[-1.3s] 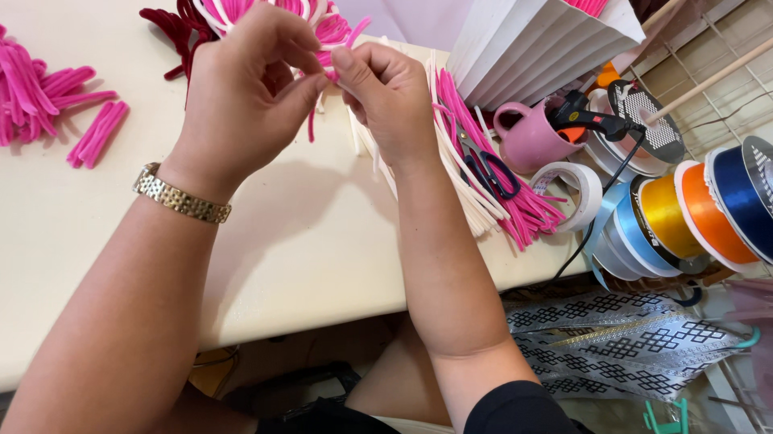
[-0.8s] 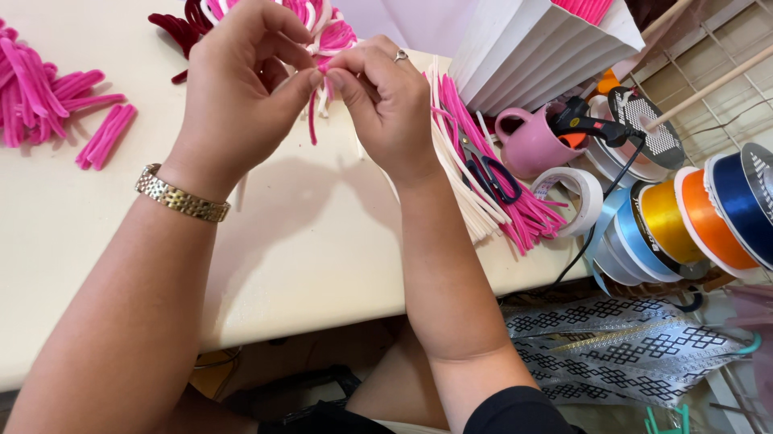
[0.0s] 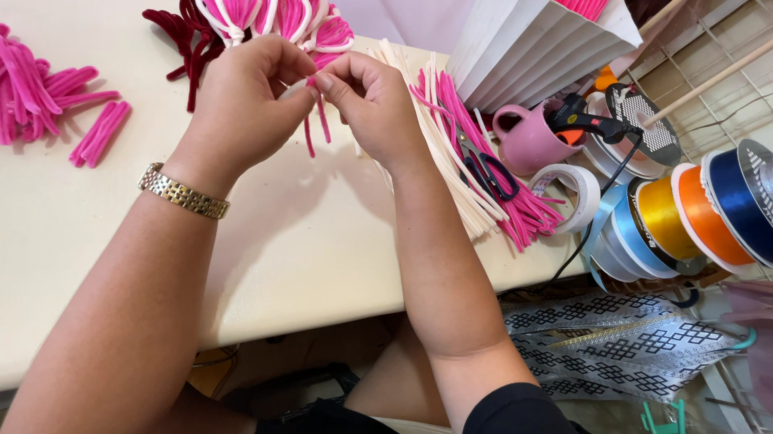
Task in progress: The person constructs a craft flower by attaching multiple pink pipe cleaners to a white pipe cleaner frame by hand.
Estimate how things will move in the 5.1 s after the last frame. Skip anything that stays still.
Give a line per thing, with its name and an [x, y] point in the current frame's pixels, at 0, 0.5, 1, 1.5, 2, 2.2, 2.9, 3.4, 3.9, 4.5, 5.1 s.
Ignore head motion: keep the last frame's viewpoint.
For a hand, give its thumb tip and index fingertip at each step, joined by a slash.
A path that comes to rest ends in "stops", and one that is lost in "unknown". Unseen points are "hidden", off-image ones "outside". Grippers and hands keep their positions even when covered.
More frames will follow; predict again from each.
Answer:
white pipe cleaner frame: [304, 83] [303, 80] [307, 85] [295, 96] [284, 105] [310, 106] [310, 109] [326, 117] [327, 103] [326, 109] [342, 126]
pink pipe cleaner: [314, 106] [312, 104] [313, 113] [308, 131] [305, 146] [298, 138] [290, 141] [309, 150] [319, 135] [316, 148] [310, 157]
pink pipe cleaner: [108, 135] [108, 135] [108, 135] [111, 133] [185, 15] [348, 56] [325, 100] [340, 112] [343, 98] [338, 98] [337, 118]
left hand: [313, 89]/[310, 83] [323, 94]/[310, 84] [324, 92]/[316, 93] [288, 114]/[294, 119] [296, 117]/[291, 123] [305, 111]/[303, 114] [297, 109]/[299, 113] [319, 114]/[322, 111] [329, 102]/[324, 106] [328, 118]/[326, 132] [338, 131]/[330, 137]
right hand: [317, 75]/[321, 91] [318, 73]/[317, 89] [322, 71]/[321, 96] [143, 122]/[126, 122] [220, 48]/[213, 49] [365, 68]/[352, 74] [352, 98]/[338, 92] [357, 112]/[358, 99] [338, 109]/[333, 73] [341, 100]/[338, 99] [352, 106]/[344, 88]

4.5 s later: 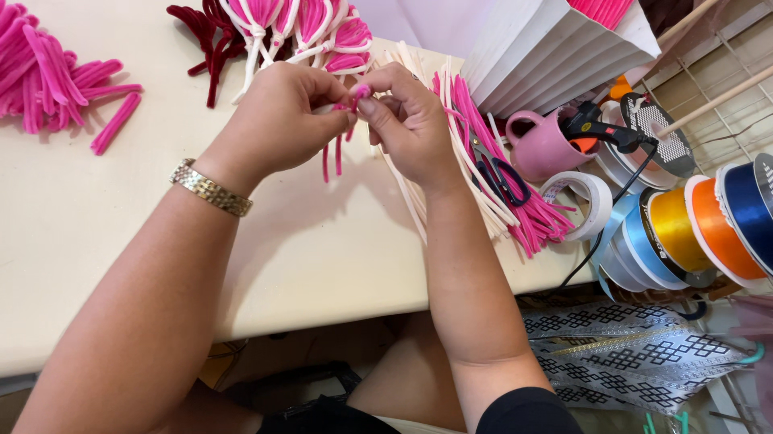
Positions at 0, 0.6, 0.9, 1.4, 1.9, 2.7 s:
white pipe cleaner frame: [343, 108] [359, 126] [361, 122] [339, 106] [328, 93] [325, 97]
pink pipe cleaner: [331, 147] [325, 156] [328, 152] [331, 144] [329, 130] [322, 136]
pink pipe cleaner: [356, 99] [355, 118] [355, 120] [343, 124] [342, 117] [340, 126]
left hand: [345, 117]/[342, 131] [354, 131]/[346, 137] [350, 124]/[351, 132] [344, 119]/[339, 112] [347, 102]/[335, 95] [328, 109]/[335, 108]
right hand: [359, 101]/[356, 100] [370, 107]/[362, 89] [373, 99]/[372, 101] [350, 111]/[350, 101] [346, 98]/[341, 93] [339, 114]/[347, 106]

